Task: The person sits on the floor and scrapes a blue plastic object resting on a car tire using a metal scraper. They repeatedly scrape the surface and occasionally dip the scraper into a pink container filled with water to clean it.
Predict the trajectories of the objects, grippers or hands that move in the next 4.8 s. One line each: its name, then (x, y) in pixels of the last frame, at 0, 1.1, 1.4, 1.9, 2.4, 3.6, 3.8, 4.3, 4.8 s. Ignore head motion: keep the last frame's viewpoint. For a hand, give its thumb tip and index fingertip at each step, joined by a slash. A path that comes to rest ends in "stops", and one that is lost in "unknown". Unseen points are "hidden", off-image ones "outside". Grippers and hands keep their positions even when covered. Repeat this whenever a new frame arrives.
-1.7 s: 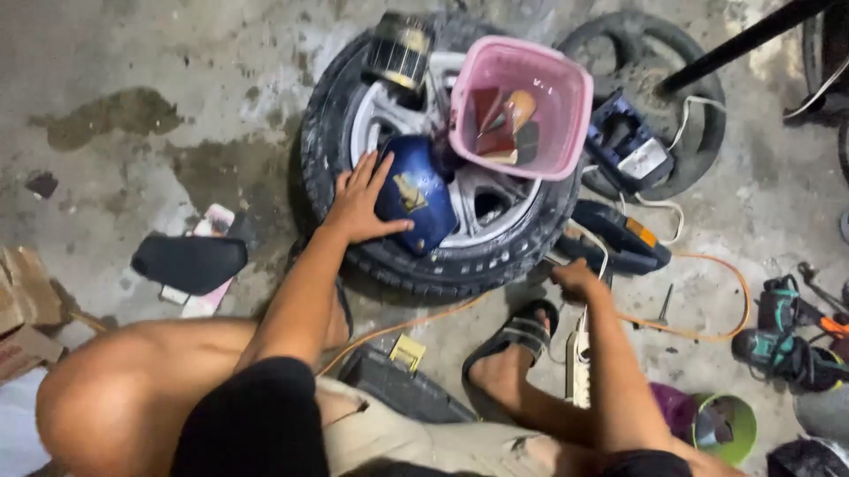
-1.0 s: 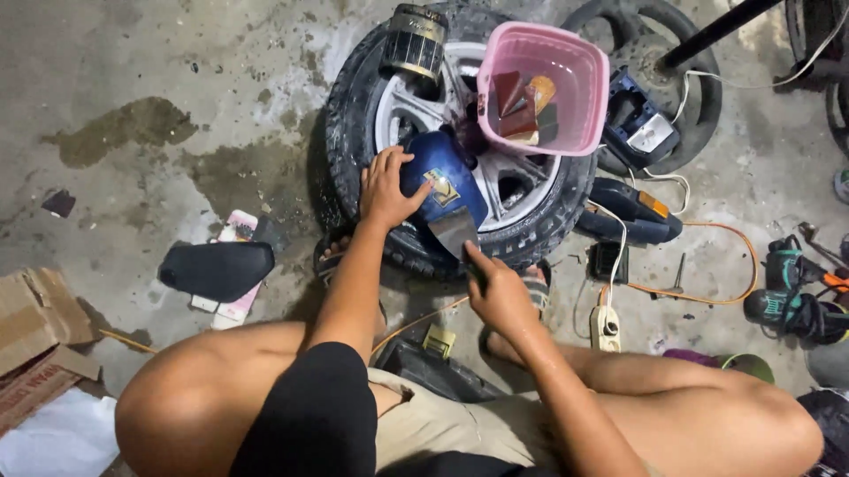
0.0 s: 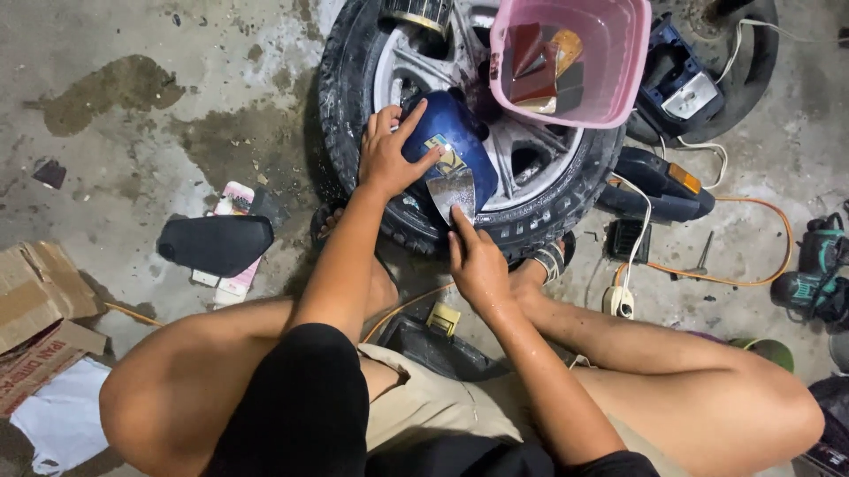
blue plastic cover with sticker: (451, 148) (441, 169) (435, 180) (441, 192) (459, 198) (472, 185) stops
metal scraper: (455, 205) (491, 222) (476, 234) (467, 242) (475, 239) (471, 218) (480, 238) stops
left hand: (438, 151)/(425, 103) (445, 131)/(422, 124) (412, 173)/(365, 177) (422, 194)/(384, 159) (449, 253)/(434, 163) (453, 243)/(454, 162) stops
right hand: (449, 238)/(451, 208) (497, 260)/(497, 213) (486, 261)/(477, 221) (455, 259)/(462, 227) (466, 256)/(471, 224) (460, 235)/(469, 203) (469, 257)/(473, 224) (468, 254)/(473, 222) (467, 257)/(469, 230)

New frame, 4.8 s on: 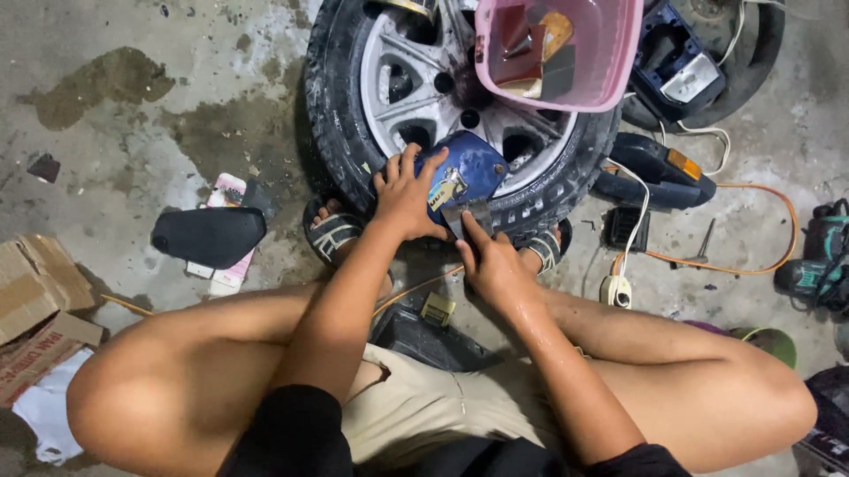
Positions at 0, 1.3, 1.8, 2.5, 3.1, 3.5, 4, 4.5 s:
metal scraper: (468, 224) (475, 212) (475, 209) (483, 214) (480, 213) (474, 210) stops
right hand: (457, 246)/(459, 218) (477, 238)/(467, 205) (478, 235)/(468, 204) (484, 238)/(489, 191) (478, 230)/(479, 197) (471, 228)/(473, 191) (471, 235)/(475, 198) (466, 228)/(471, 191)

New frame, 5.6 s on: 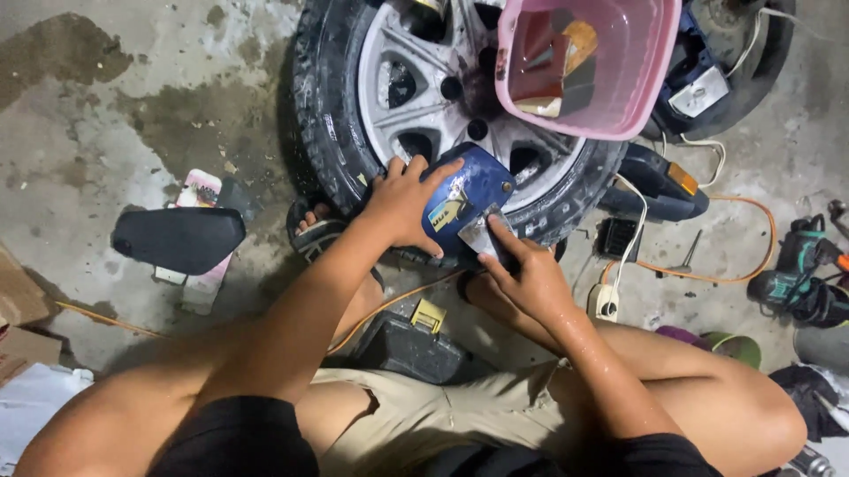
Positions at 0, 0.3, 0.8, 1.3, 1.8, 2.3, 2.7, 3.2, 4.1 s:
blue plastic cover with sticker: (466, 191) (466, 191) (465, 193) (466, 192) (468, 193) (466, 192) (446, 174) (463, 187) (465, 184)
metal scraper: (487, 237) (484, 237) (482, 238) (482, 238) (482, 236) (484, 239) (498, 235) (496, 252) (483, 219)
left hand: (441, 254)/(456, 162) (449, 252)/(455, 159) (450, 257)/(452, 160) (446, 258)/(451, 160) (447, 259)/(453, 162) (446, 260)/(453, 162) (456, 227)/(416, 145) (461, 262)/(431, 164) (463, 261)/(454, 148)
right hand: (479, 260)/(487, 219) (478, 262)/(479, 231) (471, 261)/(475, 231) (474, 262)/(477, 231) (470, 260)/(475, 228) (471, 263)/(477, 231) (489, 257)/(493, 221) (490, 275)/(493, 242) (474, 237)/(478, 206)

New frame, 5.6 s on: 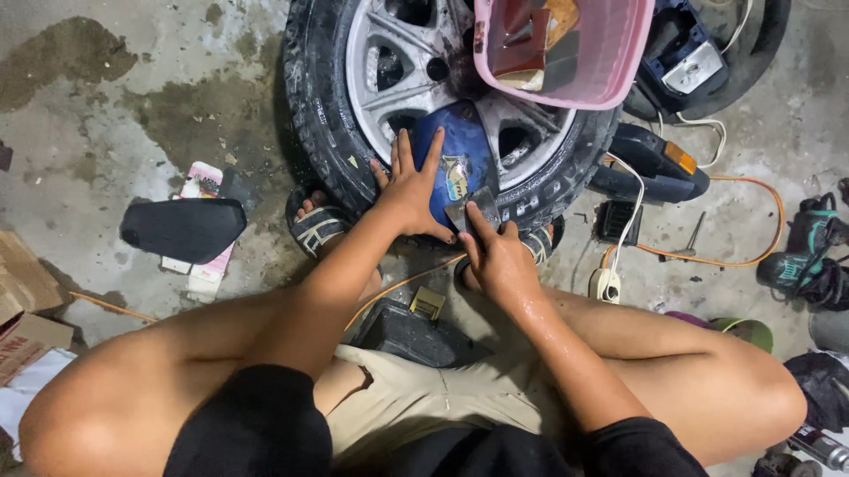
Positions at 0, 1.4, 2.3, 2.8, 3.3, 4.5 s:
blue plastic cover with sticker: (452, 162) (453, 166) (453, 163) (453, 165) (451, 173) (456, 203)
metal scraper: (474, 216) (485, 206) (487, 199) (507, 186) (499, 223) (488, 216)
left hand: (453, 239)/(439, 128) (452, 241)/(437, 129) (453, 240)/(439, 129) (452, 239)/(436, 129) (444, 156)/(416, 110) (449, 248)/(446, 147)
right hand: (461, 239)/(469, 207) (484, 227)/(493, 179) (488, 219)/(485, 177) (502, 213)/(513, 163) (492, 250)/(498, 207) (481, 238)/(480, 209)

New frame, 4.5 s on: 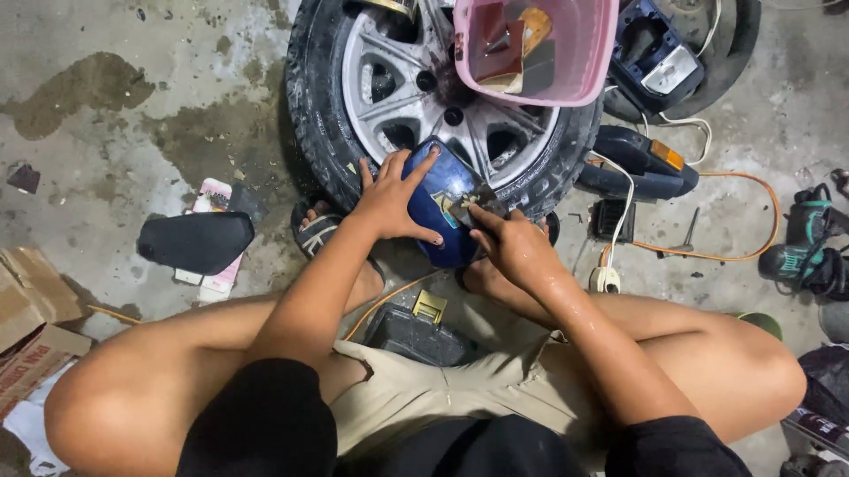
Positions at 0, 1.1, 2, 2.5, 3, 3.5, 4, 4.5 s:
blue plastic cover with sticker: (447, 200) (459, 193) stops
metal scraper: (479, 212) (490, 232) (482, 235) (475, 222) (487, 231) (488, 228) stops
left hand: (443, 243)/(436, 149) (445, 246)/(467, 153) (458, 239)/(443, 144) (455, 242)/(457, 148) (465, 247)/(444, 146) stops
right hand: (473, 232)/(471, 206) (483, 251)/(483, 221) (473, 260)/(477, 227) (461, 239)/(468, 215) (480, 257)/(484, 231) (485, 250)/(484, 226) stops

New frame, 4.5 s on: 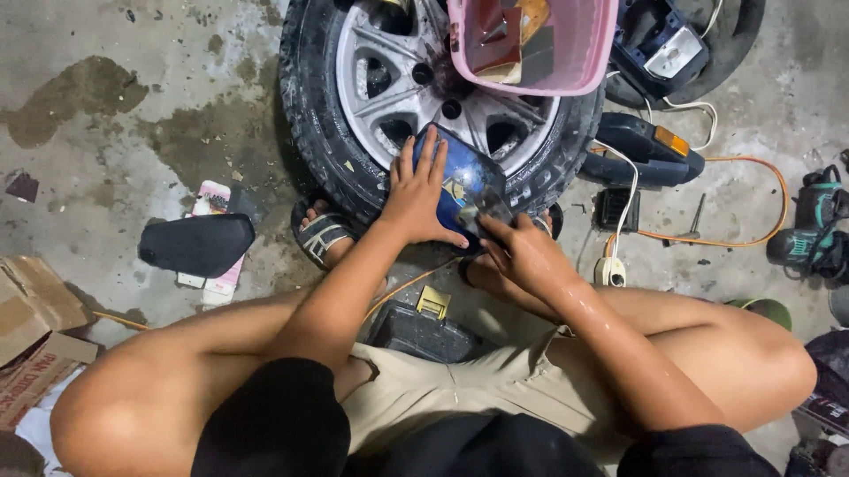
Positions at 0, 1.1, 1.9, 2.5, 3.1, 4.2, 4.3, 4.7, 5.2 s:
metal scraper: (486, 219) (489, 227) (482, 228) (479, 230) (476, 231) (505, 235) (486, 237) (483, 232) (482, 226)
left hand: (465, 243)/(443, 140) (459, 242)/(446, 140) (459, 243)/(448, 139) (452, 246)/(449, 139) (453, 247)/(449, 139) (436, 250)/(475, 152) (437, 251)/(473, 154) stops
right hand: (487, 244)/(482, 217) (487, 258)/(485, 232) (476, 255)/(476, 226) (474, 258)/(475, 229) (475, 256)/(483, 225) (503, 255)/(508, 224) (483, 264)/(487, 236) (477, 256)/(482, 230) (477, 252)/(483, 221)

